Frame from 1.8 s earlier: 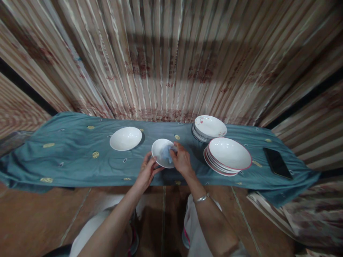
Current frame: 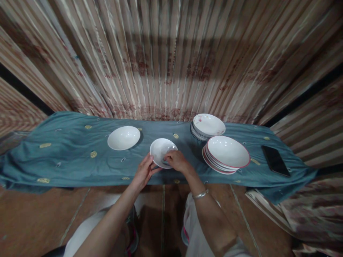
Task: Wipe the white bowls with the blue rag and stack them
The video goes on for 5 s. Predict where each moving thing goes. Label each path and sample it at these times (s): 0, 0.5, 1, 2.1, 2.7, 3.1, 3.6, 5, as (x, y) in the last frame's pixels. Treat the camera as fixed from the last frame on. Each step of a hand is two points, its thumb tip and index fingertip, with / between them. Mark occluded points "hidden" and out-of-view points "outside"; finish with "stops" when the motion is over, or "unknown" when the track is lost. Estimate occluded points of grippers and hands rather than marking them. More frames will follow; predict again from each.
light blue rag: (167, 160) (162, 147) (160, 160) (156, 147) (158, 158) (163, 164) (171, 155) (174, 155)
right hand: (167, 158)/(163, 161) (162, 151)/(157, 144) (160, 157)/(154, 159) (159, 147)/(153, 142) (157, 153)/(153, 155) (161, 159)/(158, 163) (172, 157)/(169, 161) (174, 150)/(172, 148)

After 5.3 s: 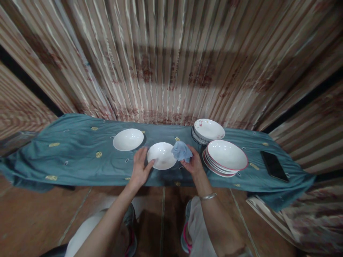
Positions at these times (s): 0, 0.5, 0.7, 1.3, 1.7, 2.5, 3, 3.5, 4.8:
small white bowl with red flowers: (162, 156) (161, 152) (161, 152) (161, 153) (163, 152) (161, 153) (163, 152) (154, 151) (153, 153)
light blue rag: (182, 151) (184, 148) (182, 146) (175, 140) (173, 142) (171, 143) (175, 142) (164, 140) (165, 155)
left hand: (156, 162)/(152, 152) (165, 164)/(166, 163) unknown
right hand: (186, 145)/(181, 146) (187, 147)/(187, 142) (185, 144)/(182, 139) (164, 151)/(160, 140) (174, 145)/(172, 139) (173, 145)/(170, 140) (175, 143)/(173, 138) (163, 144)/(162, 135) (161, 162)/(168, 150)

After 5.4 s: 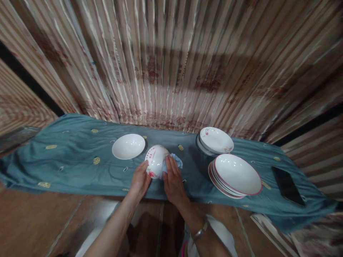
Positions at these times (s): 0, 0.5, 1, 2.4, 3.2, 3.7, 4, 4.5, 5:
small white bowl with red flowers: (157, 161) (161, 161) (161, 165) (160, 164) (162, 166) (162, 166) (160, 167) (161, 166) (161, 169)
light blue rag: (174, 162) (165, 166) (173, 154) hidden (175, 153) (173, 150) (170, 150) (173, 151) (174, 159)
left hand: (150, 160)/(153, 159) (154, 161)/(155, 160) (156, 162)/(159, 163) (150, 159)/(155, 159) (154, 163)/(156, 164) (157, 164)/(160, 164) (156, 164)/(159, 164) (152, 162)/(155, 160) (151, 166)/(155, 161)
right hand: (164, 173)/(166, 157) (160, 176)/(159, 160) (160, 162)/(160, 150) unknown

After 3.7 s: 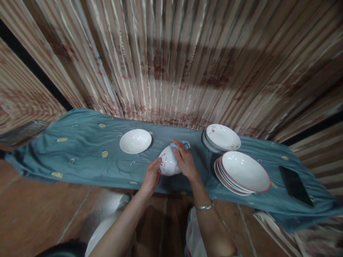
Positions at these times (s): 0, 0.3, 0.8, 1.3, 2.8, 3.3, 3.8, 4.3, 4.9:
light blue rag: (180, 146) (177, 145) (179, 147) (179, 154) (170, 163) (168, 158) (178, 150) (183, 155) (179, 164)
left hand: (165, 158)/(167, 159) (164, 158)/(166, 158) (158, 157)/(161, 155) (156, 161)/(161, 156) (156, 160)/(165, 155) (158, 157)/(167, 152) (159, 157)/(168, 153) (156, 160)/(165, 155) (155, 160)/(164, 155)
right hand: (174, 149)/(170, 141) (167, 153)/(164, 143) (178, 148)/(179, 141) (182, 156)/(178, 151) (168, 171)/(162, 162) (166, 163)/(164, 152) (182, 152)/(176, 146) (186, 157)/(181, 154) (175, 172)/(182, 160)

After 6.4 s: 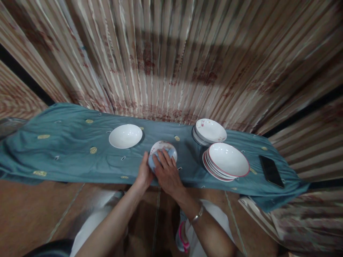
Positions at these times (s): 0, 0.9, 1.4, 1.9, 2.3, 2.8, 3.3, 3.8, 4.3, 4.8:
small white bowl with red flowers: (162, 155) (165, 158) (163, 159) (161, 158) (159, 155) (159, 155) (161, 154) (164, 147) (166, 156) hidden
light blue rag: (160, 157) (168, 144) (174, 146) (172, 151) (169, 158) (162, 165) (153, 168) (178, 151) (174, 154) (171, 147)
left hand: (148, 152)/(158, 149) (156, 153)/(161, 152) (152, 156)/(157, 152) (150, 155)/(155, 150) (149, 154)/(153, 149) (149, 154)/(155, 147) (152, 152)/(154, 154) (165, 156)/(163, 154) (170, 172)/(172, 171) unknown
right hand: (156, 167)/(153, 156) (172, 144)/(168, 140) (176, 149)/(174, 145) (174, 157)/(175, 152) (164, 170)/(173, 160) (161, 179)/(167, 165) (163, 175)/(158, 162) (181, 156)/(181, 146) (183, 156)/(178, 148) (180, 149)/(176, 143)

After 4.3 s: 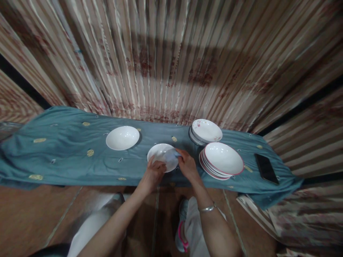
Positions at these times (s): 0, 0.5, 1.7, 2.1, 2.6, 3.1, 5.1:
light blue rag: (171, 155) (168, 148) (163, 163) (151, 162) (176, 172) hidden (249, 180)
right hand: (180, 157)/(175, 149) (177, 150)/(173, 144) (169, 160)/(166, 161) (152, 158)/(150, 158) (171, 169)/(170, 171) unknown

